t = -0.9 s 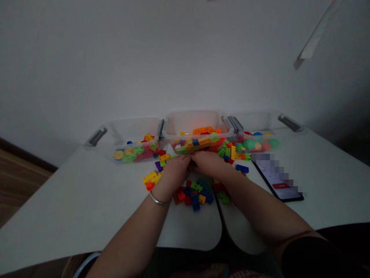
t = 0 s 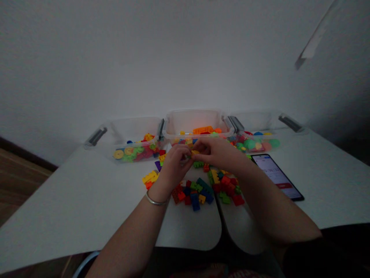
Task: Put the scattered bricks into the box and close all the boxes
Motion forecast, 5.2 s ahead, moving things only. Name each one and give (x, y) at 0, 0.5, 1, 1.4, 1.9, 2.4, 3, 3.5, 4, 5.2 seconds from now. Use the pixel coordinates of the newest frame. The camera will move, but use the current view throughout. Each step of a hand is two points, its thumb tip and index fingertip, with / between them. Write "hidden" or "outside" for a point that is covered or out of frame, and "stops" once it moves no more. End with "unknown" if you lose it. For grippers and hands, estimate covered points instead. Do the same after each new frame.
small light green brick: (191, 153) (214, 136) hidden hidden hidden hidden hidden hidden hidden hidden
small light green brick: hidden (184, 150) (187, 153) (187, 153) (189, 151) (187, 153) (219, 124) hidden hidden hidden
left hand: (193, 156)/(189, 158) (188, 152)/(184, 148) (190, 155)/(190, 149) (190, 155)/(191, 150) (192, 155)/(188, 146) (193, 156)/(188, 147) (192, 157)/(195, 151) (198, 169)/(203, 163) (196, 170)/(200, 165) (191, 170)/(193, 168)
right hand: (194, 156)/(194, 153) (206, 140)/(201, 134) (218, 131)/(219, 134) (219, 131)/(219, 139) (213, 130)/(209, 133) (187, 149)/(186, 152) (219, 126)/(218, 123) (215, 131)/(211, 133) (212, 132)/(213, 140) (203, 137)/(201, 137)

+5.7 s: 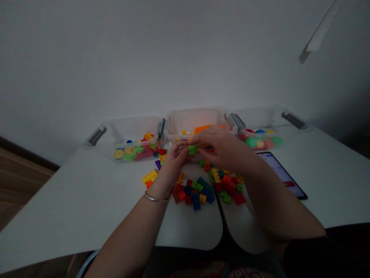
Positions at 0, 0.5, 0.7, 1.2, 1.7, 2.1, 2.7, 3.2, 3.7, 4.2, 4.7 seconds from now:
small light green brick: (193, 150) (212, 128) (223, 120) hidden hidden hidden hidden hidden hidden hidden hidden
small light green brick: (202, 163) (202, 163) hidden hidden hidden (194, 166) (194, 153) (201, 139) (221, 128) hidden hidden
left hand: (189, 149)/(189, 145) (196, 154)/(195, 153) (200, 166)/(203, 162) (204, 175)/(209, 164) (194, 166)/(201, 163) (193, 170)/(199, 168) (193, 153)/(195, 147) (189, 148)/(196, 145) (197, 158)/(201, 156) (202, 171)/(212, 161) (201, 172)/(213, 165)
right hand: (198, 149)/(187, 147) (213, 132)/(207, 126) (222, 123)/(219, 118) (217, 129)/(218, 133) (214, 127)/(211, 126) (206, 135)/(204, 134) (201, 153)/(184, 152) (201, 142)/(192, 137) (218, 128)/(220, 126) (219, 130)/(219, 135) (220, 126)/(216, 121)

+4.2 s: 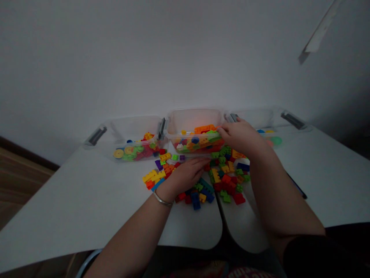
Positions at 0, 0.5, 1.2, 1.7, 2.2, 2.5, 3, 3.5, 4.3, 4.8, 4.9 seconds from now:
small yellow-orange brick: hidden hidden hidden (196, 164) (198, 157) (199, 158) (223, 121) hidden hidden hidden hidden
small red brick: (207, 168) (207, 168) (207, 168) (207, 168) (207, 168) (207, 168) (207, 168) hidden hidden (200, 162) (198, 160)
left hand: (202, 170)/(212, 161) (201, 172)/(213, 165) (193, 166)/(196, 165) (196, 165)/(198, 162) (198, 156)/(196, 151) (199, 156)/(196, 150) (205, 172)/(208, 163) (208, 184)/(215, 169) (196, 171)/(202, 171) (202, 164)/(204, 153) (200, 161)/(200, 146)
right hand: (219, 129)/(219, 135) (221, 126)/(216, 121) (210, 135)/(205, 133) (202, 147)/(198, 146) (199, 155)/(186, 155) (197, 158)/(191, 161) (223, 123)/(221, 117) (214, 129)/(214, 135) (220, 126)/(220, 128) (209, 132)/(204, 132) (204, 139)/(198, 138)

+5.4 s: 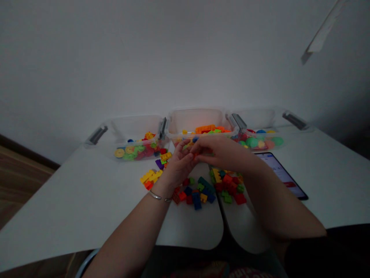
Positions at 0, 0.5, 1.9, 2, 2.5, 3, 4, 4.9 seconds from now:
small red brick: (195, 157) (200, 147) hidden hidden hidden hidden hidden hidden
yellow rectangular brick: (217, 176) (217, 176) (217, 176) (217, 176) (214, 175) (207, 170) (200, 151) (193, 146)
left hand: (194, 154)/(189, 141) (193, 153)/(190, 141) (213, 177)/(225, 172) (211, 177)/(224, 174) (208, 175)/(216, 173) (202, 172)/(205, 168) (199, 154)/(199, 153) (197, 151)/(194, 149)
right hand: (197, 158)/(192, 156) (202, 148)/(199, 145) (216, 128)/(215, 129) (216, 127)/(214, 129) (214, 129)/(212, 130) (211, 130)/(209, 132) (201, 149)/(195, 149) (201, 156)/(200, 154)

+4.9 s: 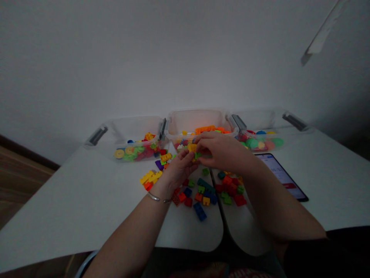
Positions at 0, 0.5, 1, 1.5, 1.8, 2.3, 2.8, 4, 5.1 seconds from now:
yellow rectangular brick: (193, 148) (189, 152) (190, 152) (191, 151) (193, 152) (197, 157) (198, 153) hidden hidden
small light green brick: (197, 155) (220, 125) hidden hidden hidden hidden hidden hidden hidden
small light green brick: (205, 171) (205, 171) (205, 171) (205, 171) (205, 171) (205, 171) (205, 171) hidden (199, 167)
left hand: (197, 152)/(194, 151) (191, 152)/(190, 151) (191, 150)/(192, 150) (190, 149)/(192, 149) (195, 152)/(195, 148) (200, 158)/(198, 154) (194, 149)/(195, 154) (202, 173)/(205, 172) (200, 173)/(202, 167)
right hand: (201, 157)/(200, 156) (219, 128)/(222, 125) (215, 131)/(216, 138) (213, 128)/(212, 128) (209, 134)/(203, 133) (199, 155)/(194, 152) (202, 151)/(195, 147) (201, 139)/(207, 140) (200, 155)/(201, 157)

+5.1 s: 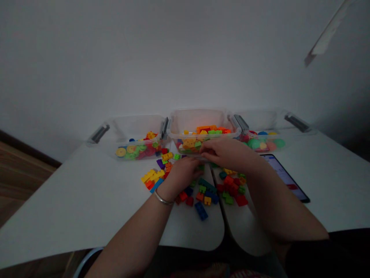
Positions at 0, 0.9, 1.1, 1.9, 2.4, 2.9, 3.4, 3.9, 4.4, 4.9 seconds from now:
small light green brick: (201, 166) (196, 150) (204, 135) hidden hidden hidden hidden hidden hidden hidden
long teal brick: (208, 185) (208, 185) (208, 185) (208, 186) (211, 185) (204, 174) (200, 153) (197, 144) (215, 129) (213, 138)
left hand: (201, 172)/(203, 166) (199, 156)/(193, 151) (202, 163)/(202, 158) (197, 183)/(209, 184) (199, 182)/(207, 183) (194, 172)/(199, 173) (189, 160)/(193, 158) (187, 155)/(190, 149) (189, 157)/(195, 150) (194, 158)/(199, 159)
right hand: (203, 154)/(203, 156) (198, 150)/(197, 149) (208, 136)/(206, 135) (205, 136)/(205, 134) (208, 132)/(205, 132) (207, 133)/(205, 132) (202, 140)/(198, 138) (203, 141)/(199, 139) (219, 127)/(212, 126) (205, 138)/(207, 137)

